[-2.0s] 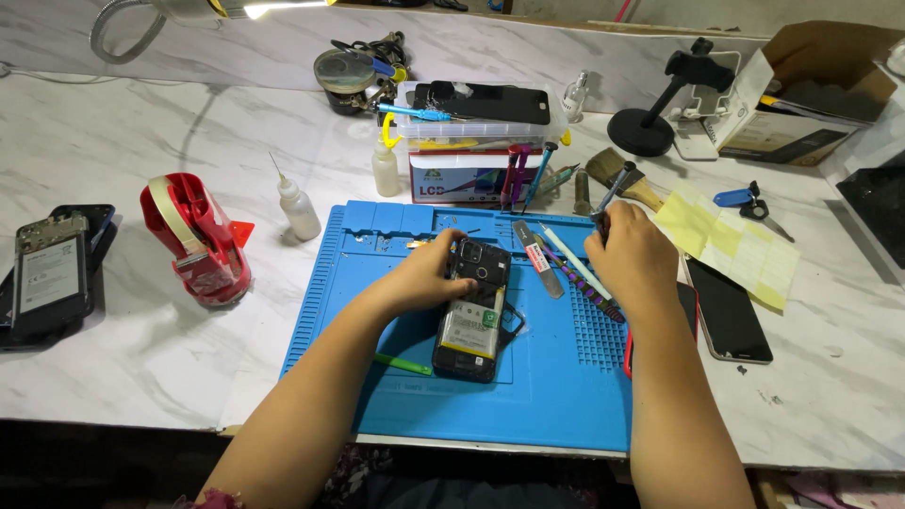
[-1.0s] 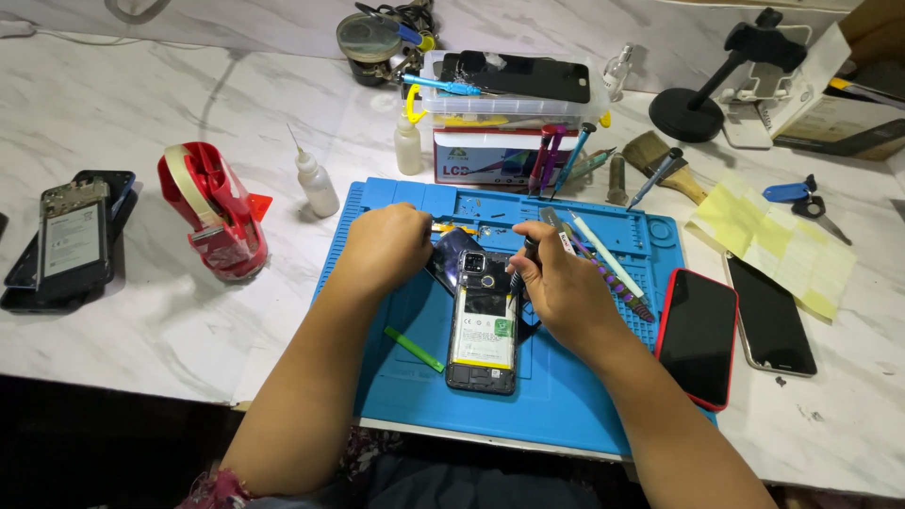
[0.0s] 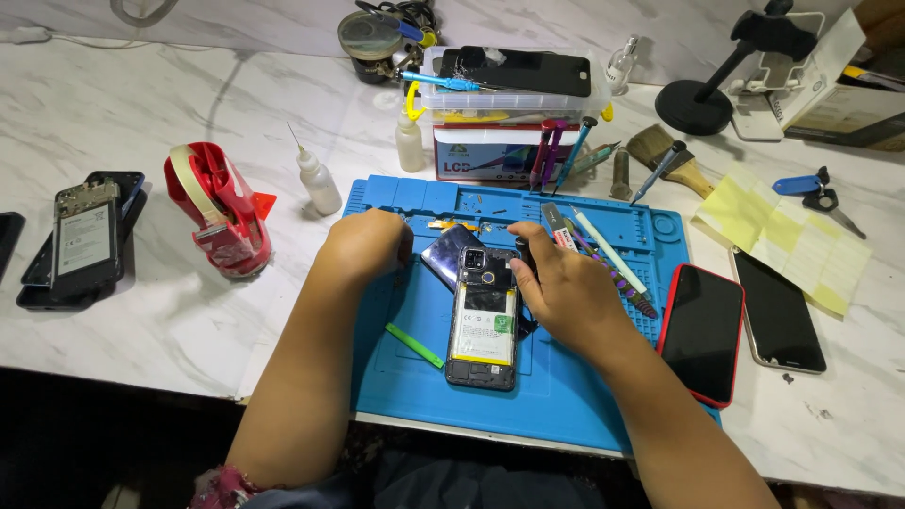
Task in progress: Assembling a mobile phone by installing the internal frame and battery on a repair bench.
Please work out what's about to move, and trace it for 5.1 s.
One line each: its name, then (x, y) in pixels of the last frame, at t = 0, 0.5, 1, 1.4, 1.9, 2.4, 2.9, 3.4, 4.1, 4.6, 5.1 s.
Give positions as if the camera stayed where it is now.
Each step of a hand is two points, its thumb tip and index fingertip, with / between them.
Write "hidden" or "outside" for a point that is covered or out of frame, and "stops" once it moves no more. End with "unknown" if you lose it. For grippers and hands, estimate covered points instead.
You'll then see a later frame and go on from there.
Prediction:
gray precision screwdriver: (522, 257) (531, 249) (543, 244) (540, 247) (543, 244) (540, 242) (543, 242) (552, 236) (538, 238) (540, 233) (531, 238)
left hand: (395, 264)/(397, 249) (413, 249)/(425, 236) (495, 241)/(488, 249) (498, 229)/(494, 251) (493, 222)/(492, 245) (489, 221)/(490, 242) (491, 220)/(491, 239) (491, 216)/(498, 241) (491, 219)/(497, 235) stops
right hand: (519, 264)/(513, 233) (533, 245)/(534, 216) (526, 249)/(551, 212) (527, 251)/(552, 227) (531, 248)/(563, 229) (531, 249)/(561, 228) (534, 246)/(565, 224) (541, 240)/(577, 213) (524, 248)/(556, 210) (525, 248)/(554, 209) (516, 259)/(530, 218)

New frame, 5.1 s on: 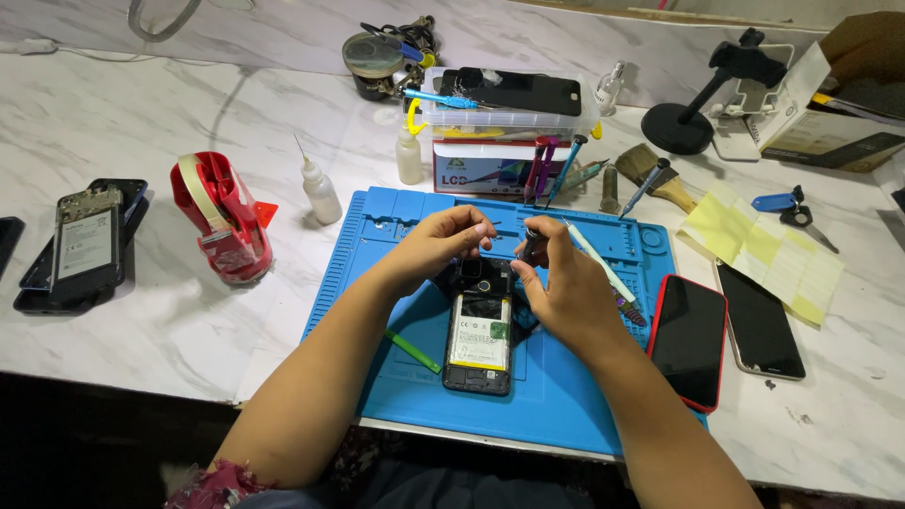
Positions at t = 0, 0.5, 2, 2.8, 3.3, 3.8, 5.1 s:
opened phone with exposed battery: (479, 327) (479, 327) (479, 327) (479, 342) (479, 342) (479, 342) (494, 352)
gray precision screwdriver: (530, 246) (527, 247) (522, 249) (513, 277) (512, 272) (504, 277) (540, 274)
left hand: (488, 226)/(493, 238) (489, 229)/(494, 241) (400, 286)/(387, 266) (396, 283)/(398, 272) (394, 280)/(398, 271) (402, 290)/(392, 265) (398, 288)/(390, 268)
right hand: (516, 266)/(530, 227) (516, 266)/(525, 227) (513, 274)/(517, 228) (511, 304)/(506, 253) (514, 301)/(508, 255) (513, 300)/(506, 264) (560, 298)/(532, 257)

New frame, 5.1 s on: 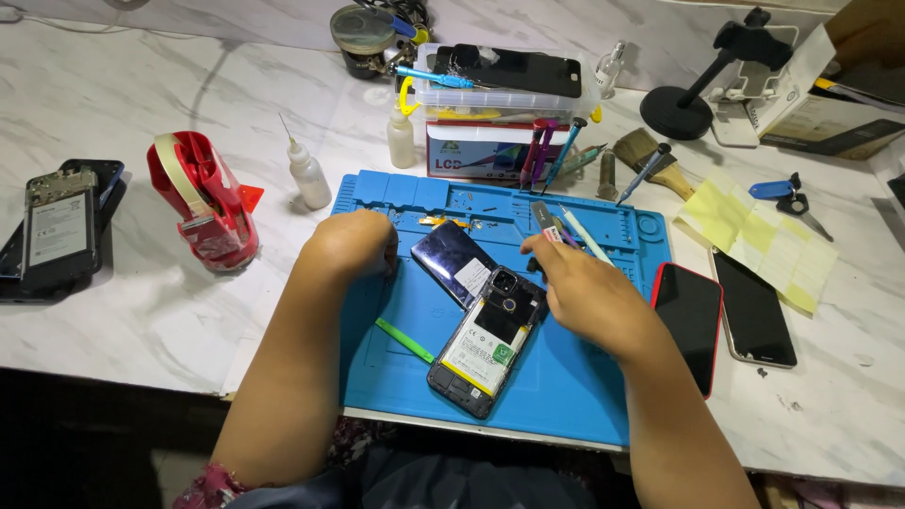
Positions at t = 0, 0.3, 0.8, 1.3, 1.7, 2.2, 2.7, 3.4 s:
opened phone with exposed battery: (488, 342) (481, 350) (468, 337) stops
gray precision screwdriver: (536, 263) (517, 265) (485, 268) (505, 256) (529, 242) (522, 246) (535, 249) (534, 246)
left hand: (390, 276)/(382, 256) (388, 275)/(381, 268) (381, 277)/(387, 276) (399, 273)/(397, 268) (404, 275)/(397, 269) (424, 244)/(427, 237) (489, 225)/(488, 248) (491, 225)/(479, 246)
right hand: (557, 288)/(528, 245) (539, 321)/(522, 253) (496, 277)/(485, 256) (502, 262)/(501, 250) (513, 253)/(523, 221) (516, 263)/(521, 215) (515, 252)/(542, 228) (510, 259)/(545, 234)

